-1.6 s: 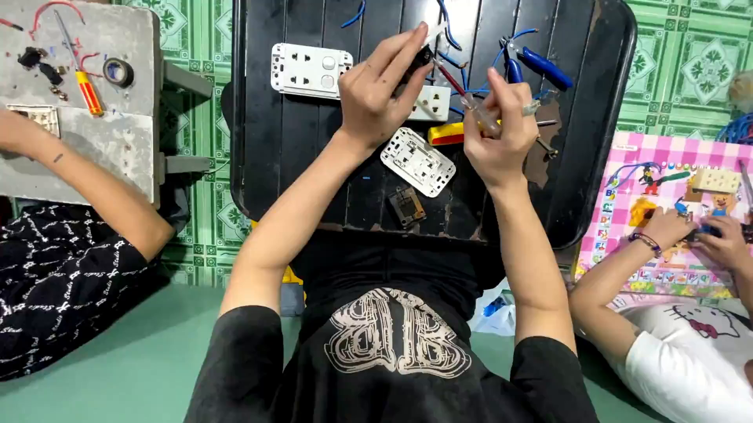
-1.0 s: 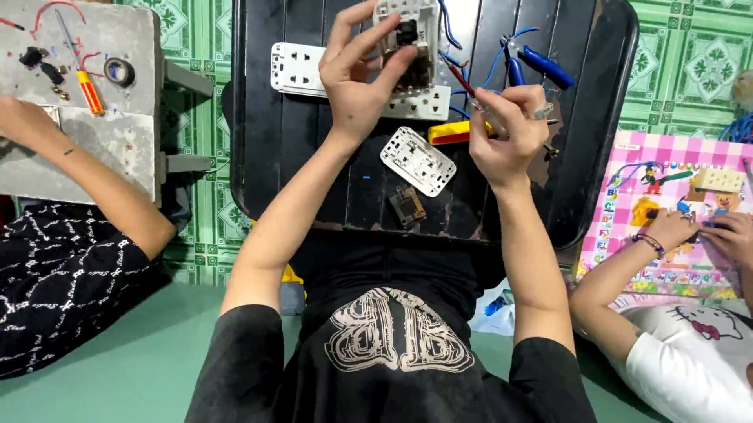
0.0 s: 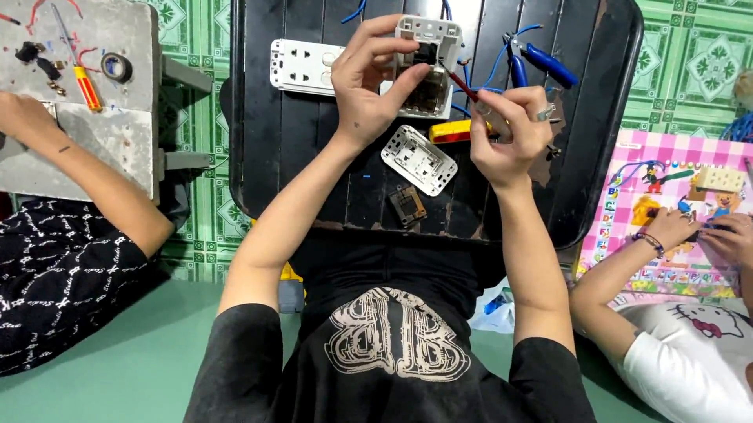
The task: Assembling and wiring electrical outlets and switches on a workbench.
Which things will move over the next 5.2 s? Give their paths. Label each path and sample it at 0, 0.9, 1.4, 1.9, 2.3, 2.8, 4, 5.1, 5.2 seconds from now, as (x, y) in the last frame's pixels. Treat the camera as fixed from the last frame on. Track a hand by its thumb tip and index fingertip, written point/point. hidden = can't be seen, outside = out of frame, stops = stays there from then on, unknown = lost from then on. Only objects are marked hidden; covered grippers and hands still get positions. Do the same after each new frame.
white outlet plate with black switch module: (424, 67) (428, 78) (429, 80) (410, 61) (409, 66) (423, 62) (415, 57) (412, 50) (414, 49)
red tester screwdriver with clear handle: (480, 102) (480, 116) (480, 115) (483, 114) (498, 96) (485, 99) (468, 111) (482, 102) (482, 99)
left hand: (423, 68)/(416, 50) (422, 74)/(420, 58) (423, 78)/(422, 60) (427, 70)/(391, 16) (426, 62)/(436, 43) (430, 66)/(438, 52) (437, 64)/(442, 59) (423, 58)/(435, 45) (421, 57)/(435, 47)
right hand: (476, 101)/(483, 91) (479, 112)/(480, 102) (478, 114)/(479, 103) (478, 112)/(487, 109) (491, 98)/(514, 101) (491, 106)/(493, 98) (464, 116)/(462, 109) (489, 103)/(491, 98) (489, 101)/(482, 98)

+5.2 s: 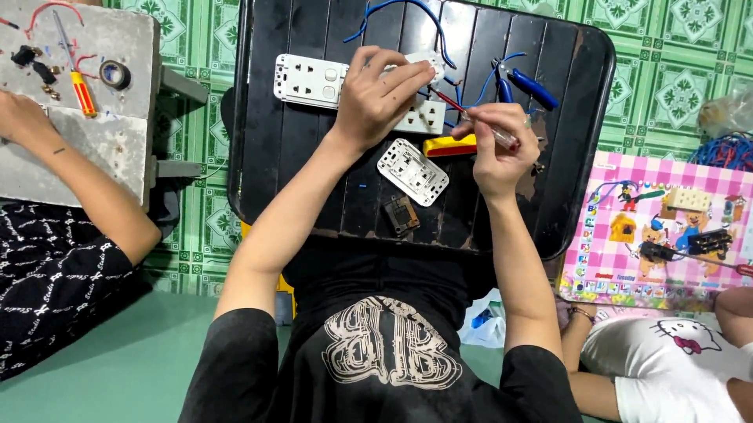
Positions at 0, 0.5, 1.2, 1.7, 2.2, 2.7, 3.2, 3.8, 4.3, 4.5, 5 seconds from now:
white outlet plate with black switch module: (412, 71) (412, 73) (411, 72) (412, 71) (410, 73) (417, 75) (451, 111) (462, 117) (446, 103) (429, 86) (430, 84)
red tester screwdriver with clear handle: (474, 118) (469, 119) (463, 120) (468, 117) (461, 120) (484, 117) (468, 147) (472, 141) (477, 128) (469, 129) (469, 115)
left hand: (418, 78)/(432, 70) (427, 83)/(436, 74) (426, 82)/(433, 70) (428, 82)/(433, 72) (425, 79)/(434, 74) (435, 92)/(433, 77) (459, 116)/(461, 106) (468, 137)/(469, 135) (455, 111)/(458, 99) (441, 94)/(437, 70) (443, 95)/(442, 72)
right hand: (480, 120)/(474, 116) (473, 119)/(467, 116) (462, 129)/(470, 106) (472, 120)/(471, 109) (459, 121)/(467, 109) (496, 115)/(509, 94) (455, 144)/(455, 133) (462, 129)/(461, 123) (467, 124)/(462, 118) (460, 111)/(458, 115) (463, 107)/(467, 110)

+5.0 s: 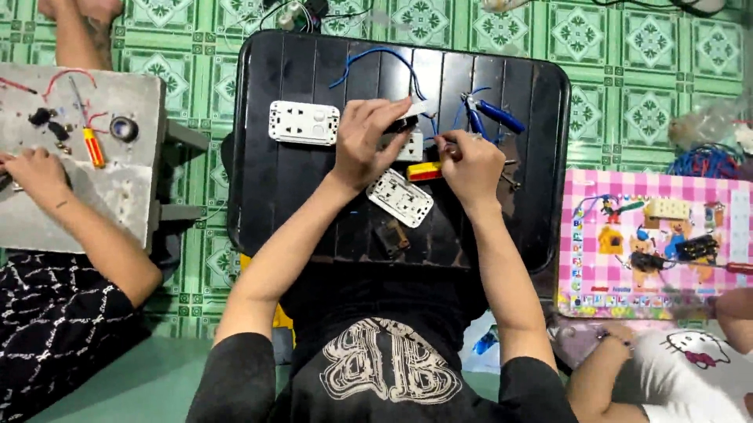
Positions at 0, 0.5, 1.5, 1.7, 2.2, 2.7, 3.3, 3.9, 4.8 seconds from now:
white outlet plate with black switch module: (402, 118) (393, 120) (416, 127) (416, 126) (403, 116) (403, 119) (401, 126) (400, 124) (407, 123)
red tester screwdriver with clear handle: (445, 143) (444, 140) (466, 169) (475, 169) (461, 176) (453, 175) (449, 171) (465, 156) (449, 160)
left hand: (416, 126)/(411, 106) (414, 126)/(421, 113) (415, 138)/(418, 101) (417, 139)/(419, 104) (406, 123)/(417, 110) (408, 125)/(421, 119) (420, 132)/(428, 132) (420, 136)/(429, 130) (412, 132)/(422, 125)
right hand: (439, 137)/(443, 139) (439, 140)/(441, 137) (455, 164)/(450, 147) (466, 173)/(458, 149) (443, 176)/(457, 154) (449, 199)/(460, 179) (439, 174)/(434, 163) (465, 159)/(456, 154) (435, 154)/(441, 158)

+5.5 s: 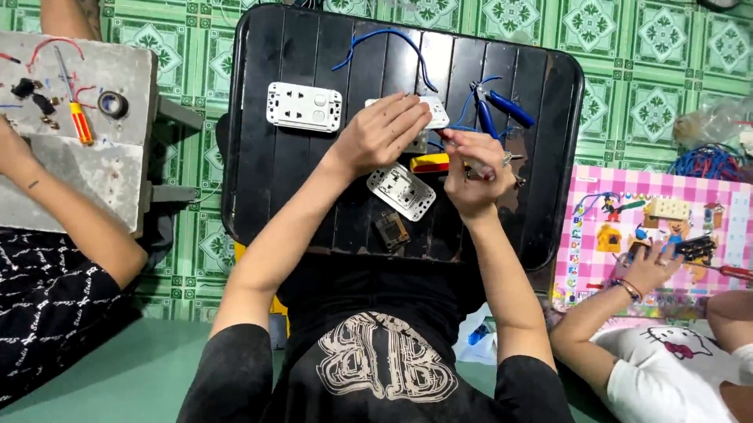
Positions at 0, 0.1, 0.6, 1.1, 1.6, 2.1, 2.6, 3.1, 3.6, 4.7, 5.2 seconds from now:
white outlet plate with black switch module: (409, 113) (410, 112) (415, 109) (411, 112) (410, 110) (400, 97) (402, 96) (392, 88) (389, 88) stops
red tester screwdriver with clear handle: (466, 156) (462, 161) (464, 157) (454, 165) (448, 163) (463, 170) (477, 143) (446, 139) (445, 141) (466, 123) (466, 123)
left hand: (425, 125)/(432, 116) (424, 125)/(432, 116) (426, 119)/(433, 108) (426, 119)/(434, 113) (422, 111)/(432, 108) (402, 96)/(416, 87) (399, 101)/(409, 90) (391, 96)/(401, 84) (399, 101)/(394, 82) (402, 91)/(407, 85) (398, 91)/(405, 85)
right hand: (446, 142)/(453, 147) (442, 143)/(451, 147) (448, 145)/(465, 151) (435, 160)/(446, 161) (442, 161)/(448, 162) (461, 176)/(469, 178) (477, 143)/(489, 151) (448, 141)/(464, 148) (454, 136)/(467, 150) (469, 127)/(467, 124) (466, 118)/(467, 118)

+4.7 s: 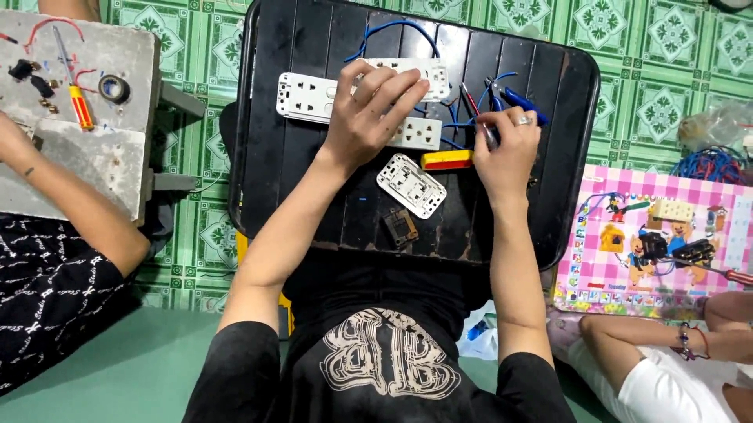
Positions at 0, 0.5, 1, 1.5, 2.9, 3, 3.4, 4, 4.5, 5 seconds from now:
white outlet plate with black switch module: (407, 79) (405, 78) (399, 73) (398, 75) (416, 92) (417, 92) (416, 93) (420, 97) stops
red tester screwdriver with clear handle: (480, 120) (480, 120) hidden hidden (483, 98) stops
short blue wire: hidden hidden hidden (485, 110) (438, 129) (438, 130) (436, 132) (438, 135) (445, 131) (455, 140)
left hand: (419, 86)/(426, 80) (415, 85)/(424, 79) (406, 80)/(417, 71) (392, 78)/(414, 69) (420, 101)/(434, 86) (420, 101)/(434, 88) (419, 102)/(434, 88) (425, 111)/(438, 93) stops
right hand: (483, 124)/(480, 121) (481, 115)/(482, 115) (451, 90)/(452, 95) (489, 116)/(487, 97) (441, 130)/(444, 129) (442, 127)/(444, 127) (439, 130)/(440, 129) (437, 131)/(443, 129) (444, 122)/(454, 117) (441, 116)/(447, 115)

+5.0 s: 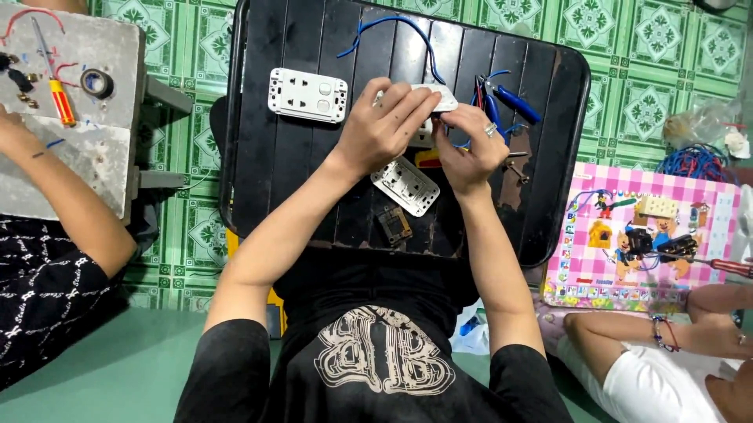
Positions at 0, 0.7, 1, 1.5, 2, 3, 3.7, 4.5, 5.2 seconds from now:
white outlet plate with black switch module: (419, 99) (417, 97) (418, 99) (421, 102) (422, 105) (413, 94) (392, 71) (387, 74) (384, 78)
red tester screwdriver with clear handle: (480, 96) (480, 96) (480, 96) (480, 96) (480, 96) (493, 120) (469, 116) (442, 119) (439, 119)
short blue wire: (449, 139) (441, 136) (443, 135) (439, 116) (432, 112) (390, 67) (356, 50) (371, 63) (378, 77)
left hand: (421, 106)/(435, 92) (420, 104)/(433, 99) (422, 103)/(432, 99) (434, 116)/(426, 104) (431, 117)/(437, 115) (405, 80)/(405, 80) (386, 66)/(381, 60) (395, 72)/(394, 66) (396, 79)/(397, 69)
right hand: (436, 114)/(442, 114) (438, 117)/(433, 120) (435, 111)/(437, 119) (436, 113)/(438, 108) (438, 112)/(440, 105) (479, 103)/(472, 95) (461, 110)/(459, 104) (434, 117)/(435, 116) (423, 122)/(440, 113)

